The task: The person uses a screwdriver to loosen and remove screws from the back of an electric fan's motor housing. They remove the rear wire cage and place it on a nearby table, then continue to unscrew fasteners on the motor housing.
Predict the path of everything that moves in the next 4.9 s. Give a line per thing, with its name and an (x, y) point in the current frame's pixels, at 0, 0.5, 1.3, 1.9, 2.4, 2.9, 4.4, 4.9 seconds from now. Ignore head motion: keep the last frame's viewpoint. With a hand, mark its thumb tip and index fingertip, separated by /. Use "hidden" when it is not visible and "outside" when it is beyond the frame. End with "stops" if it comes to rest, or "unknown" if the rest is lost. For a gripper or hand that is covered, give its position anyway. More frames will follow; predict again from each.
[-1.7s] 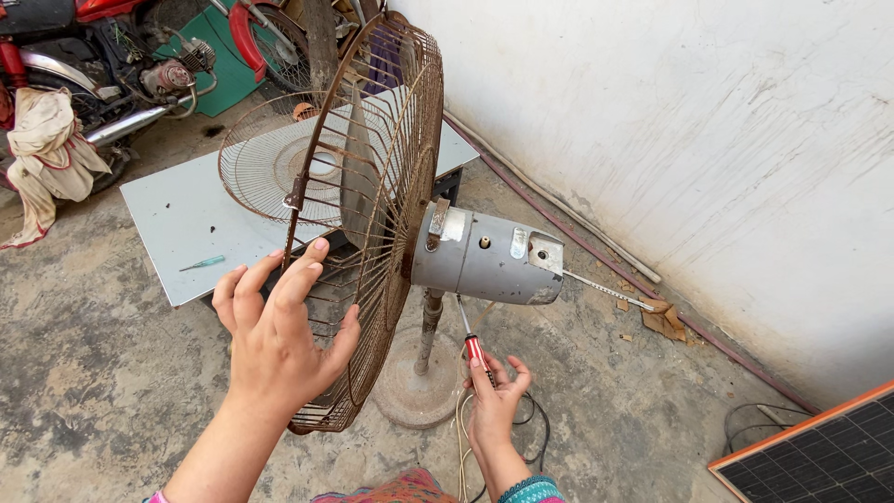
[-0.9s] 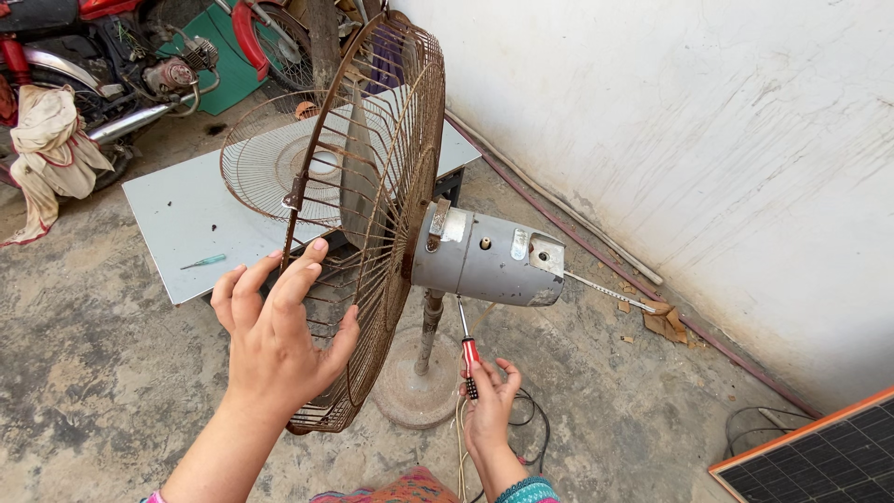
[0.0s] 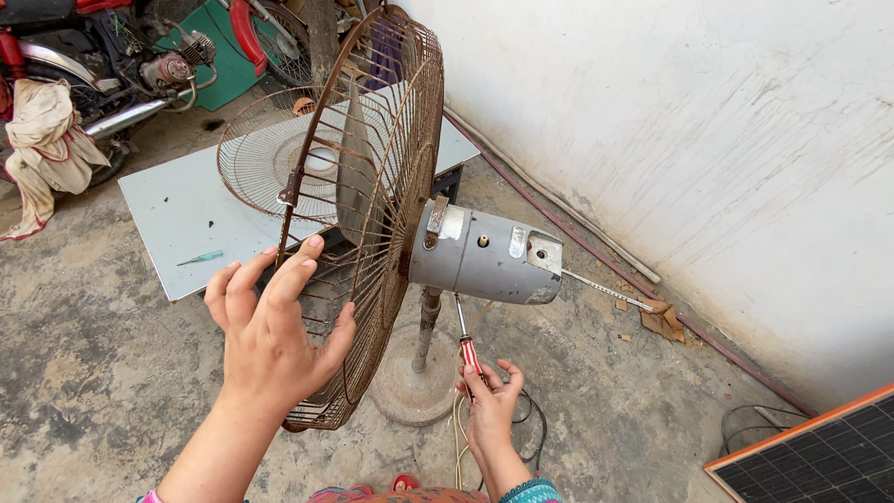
screwdriver with stars-and-stripes handle: (468, 348) (469, 348) (471, 349) (471, 350) (477, 349) (478, 347) (499, 356) (500, 357)
left hand: (344, 302)/(307, 265) (343, 302)/(307, 266) (342, 303)/(304, 264) (439, 386)/(440, 353) (455, 315)/(440, 302) (451, 302)/(438, 299) stops
right hand: (472, 369)/(496, 363) (476, 368)/(495, 364) (477, 368)/(498, 366) (475, 369)/(505, 365) (472, 370)/(507, 365) (478, 370)/(508, 361) (497, 381)/(530, 373) (497, 382)/(531, 374)

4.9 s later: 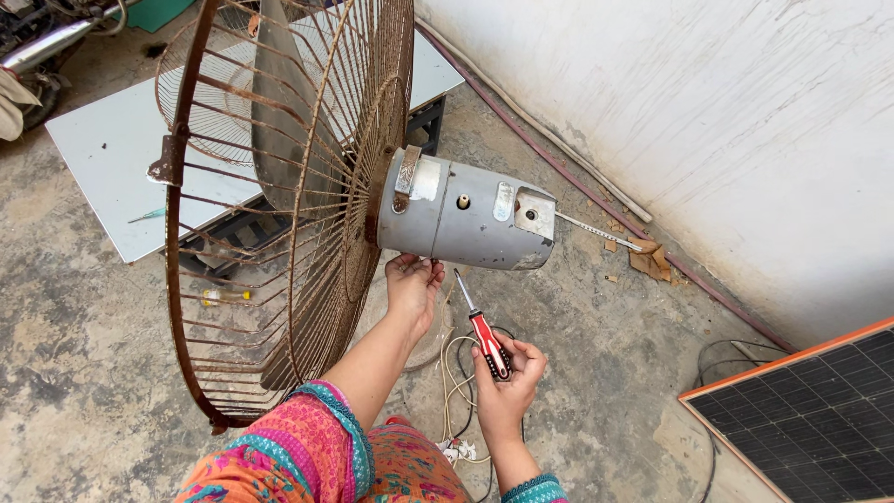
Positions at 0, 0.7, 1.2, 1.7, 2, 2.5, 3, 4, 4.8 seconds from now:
screwdriver with stars-and-stripes handle: (481, 326) (464, 317) (460, 317) stops
left hand: (430, 266)/(413, 255) (423, 261)/(409, 255) (423, 259)/(410, 255) (414, 258)/(434, 259) (414, 258)/(434, 257) (395, 251)/(435, 257) stops
right hand: (477, 352)/(514, 343) (470, 340)/(498, 335) (469, 339)/(494, 335) (464, 343)/(488, 340) (461, 344)/(487, 336) (458, 344)/(491, 335) (459, 341)/(489, 326) (460, 343)/(483, 330) (457, 342)/(474, 333)

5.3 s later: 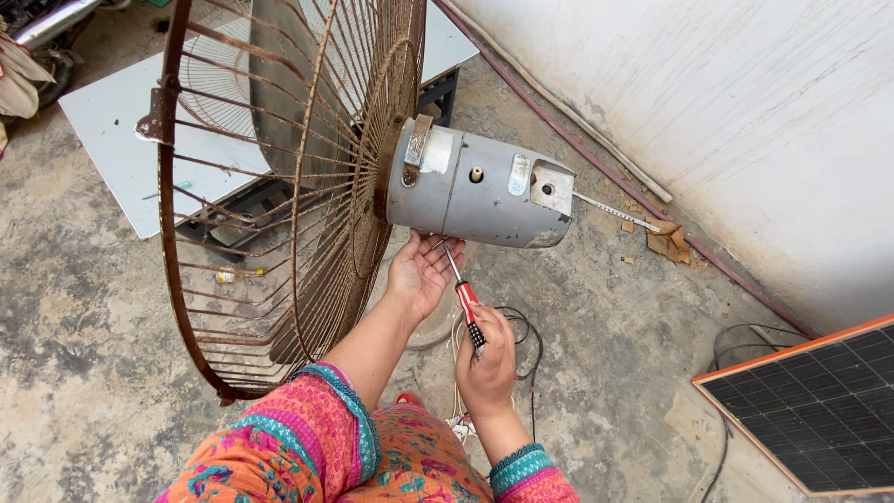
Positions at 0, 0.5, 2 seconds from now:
left hand: (413, 229)/(444, 234) (413, 228)/(444, 232) (434, 238)/(446, 237)
right hand: (468, 329)/(479, 320) (469, 329)/(477, 325) (472, 322)/(504, 317)

